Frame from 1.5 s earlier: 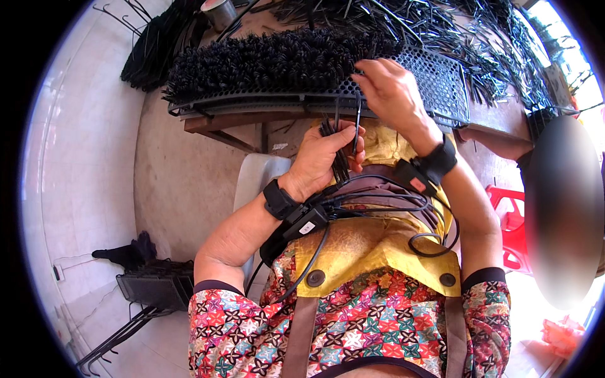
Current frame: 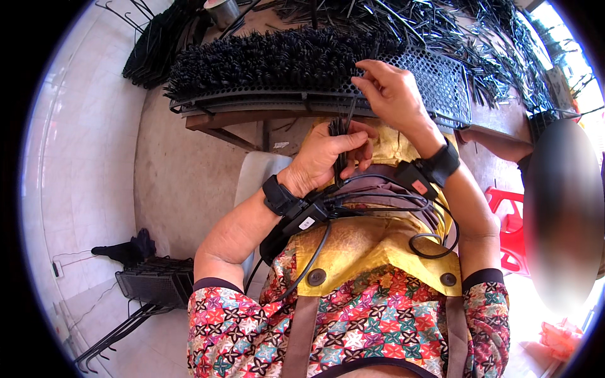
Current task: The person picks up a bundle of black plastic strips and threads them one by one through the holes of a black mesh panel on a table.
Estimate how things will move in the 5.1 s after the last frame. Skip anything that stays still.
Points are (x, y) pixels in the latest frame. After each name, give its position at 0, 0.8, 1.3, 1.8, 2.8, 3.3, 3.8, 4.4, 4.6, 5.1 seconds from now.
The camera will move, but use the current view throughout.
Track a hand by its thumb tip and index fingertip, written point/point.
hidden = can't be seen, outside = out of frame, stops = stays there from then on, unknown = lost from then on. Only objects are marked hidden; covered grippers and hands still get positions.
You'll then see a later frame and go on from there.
bundle of black plastic strips: (339, 149) (338, 153) (338, 154) (339, 156) (341, 144) (347, 148) (353, 176) (355, 183) (346, 159) (343, 159)
black plastic strip: (352, 109) (373, 60) hidden hidden hidden hidden hidden hidden hidden hidden
black plastic strip: hidden hidden hidden hidden hidden hidden hidden (366, 169) (383, 134) (363, 64)
left hand: (364, 135)/(373, 136) (359, 132)/(365, 142) (359, 134)/(366, 142) (362, 142)/(367, 142) (348, 123)/(352, 127) (354, 135)/(357, 128) (367, 170)/(370, 162) (368, 176)/(373, 171) (355, 146)/(359, 140) (347, 146)/(350, 138)
right hand: (356, 81)/(358, 70) (386, 51)/(392, 45) (358, 70)/(352, 64) (362, 113)/(357, 95) (399, 147)/(395, 141) (365, 162)/(365, 156) (363, 156)/(365, 154) (370, 158)/(371, 147) (395, 118)/(398, 106) (370, 63)/(376, 51)

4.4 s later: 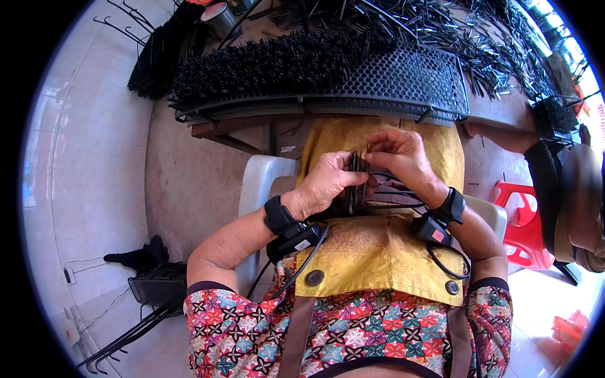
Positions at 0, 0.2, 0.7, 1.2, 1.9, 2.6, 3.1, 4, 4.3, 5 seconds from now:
bundle of black plastic strips: (355, 181) (345, 158) (343, 158) (339, 155) (358, 138) (383, 127) (372, 121) (383, 124) (381, 124) (383, 115)
black plastic strip: (366, 166) (379, 131) (353, 64) hidden hidden hidden hidden hidden hidden hidden
black plastic strip: hidden hidden hidden hidden (379, 132) (390, 37) hidden hidden hidden hidden
black plastic strip: hidden hidden hidden hidden hidden hidden hidden hidden (414, 93) (406, 113)
left hand: (367, 173)/(372, 168) (353, 145)/(357, 139) (346, 145)/(348, 137) (343, 145)/(341, 139) (367, 122)/(368, 119) (382, 119)/(390, 117) (370, 116)/(377, 115) (382, 111)/(392, 110) (385, 114)/(390, 119) (393, 121)/(396, 121)
right hand: (369, 156)/(370, 145) (389, 114)/(391, 102) (360, 62)/(365, 50) (344, 85)/(339, 79) (388, 111)/(392, 103) (398, 34)/(404, 29) (381, 77)/(383, 61) (408, 160)/(399, 134) (440, 93)/(433, 85) (416, 93)/(407, 91)

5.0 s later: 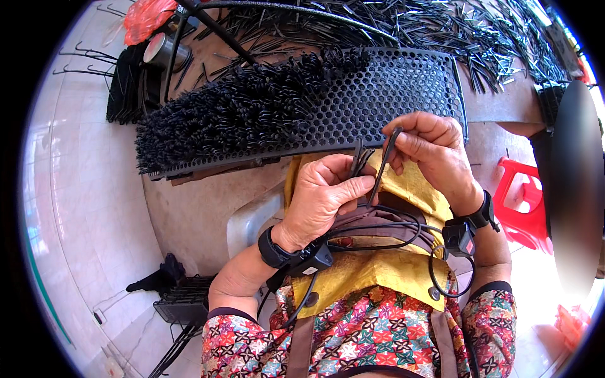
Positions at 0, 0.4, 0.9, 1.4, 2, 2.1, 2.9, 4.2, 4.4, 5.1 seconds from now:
bundle of black plastic strips: (357, 165) (359, 169) (368, 175) (357, 170) (351, 164) stops
black plastic strip: (385, 163) (380, 153) (384, 167) (379, 63) hidden hidden hidden hidden hidden hidden
left hand: (368, 176)/(374, 170) (369, 183)/(373, 175) (378, 189)/(380, 181) (356, 166)/(371, 156) (348, 164)/(359, 159) stops
right hand: (397, 133)/(386, 132) (400, 130)/(388, 131) (389, 140)/(390, 139) (396, 58)/(404, 46) (362, 127)/(367, 114) (363, 132)/(368, 121) (397, 49)/(402, 43) (386, 75)/(373, 58) (375, 67)/(366, 56) (362, 138)/(363, 117)

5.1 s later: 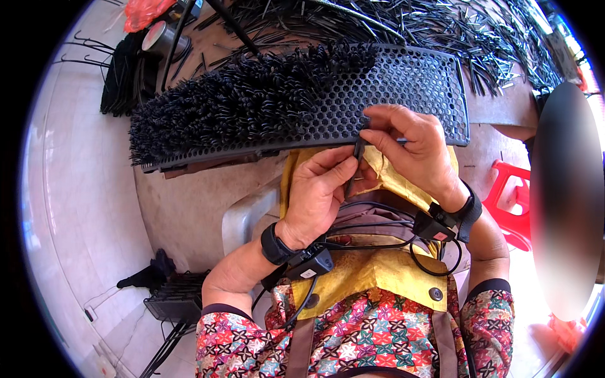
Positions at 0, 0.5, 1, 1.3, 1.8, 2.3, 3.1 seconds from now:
black plastic strip: (360, 144) (374, 64) hidden hidden hidden hidden hidden
right hand: (368, 132)/(369, 111) (392, 53)/(397, 40) (364, 82)/(353, 62) (366, 126)/(369, 109) (383, 59)/(383, 45) (410, 71)/(409, 56) (475, 98)/(500, 87)

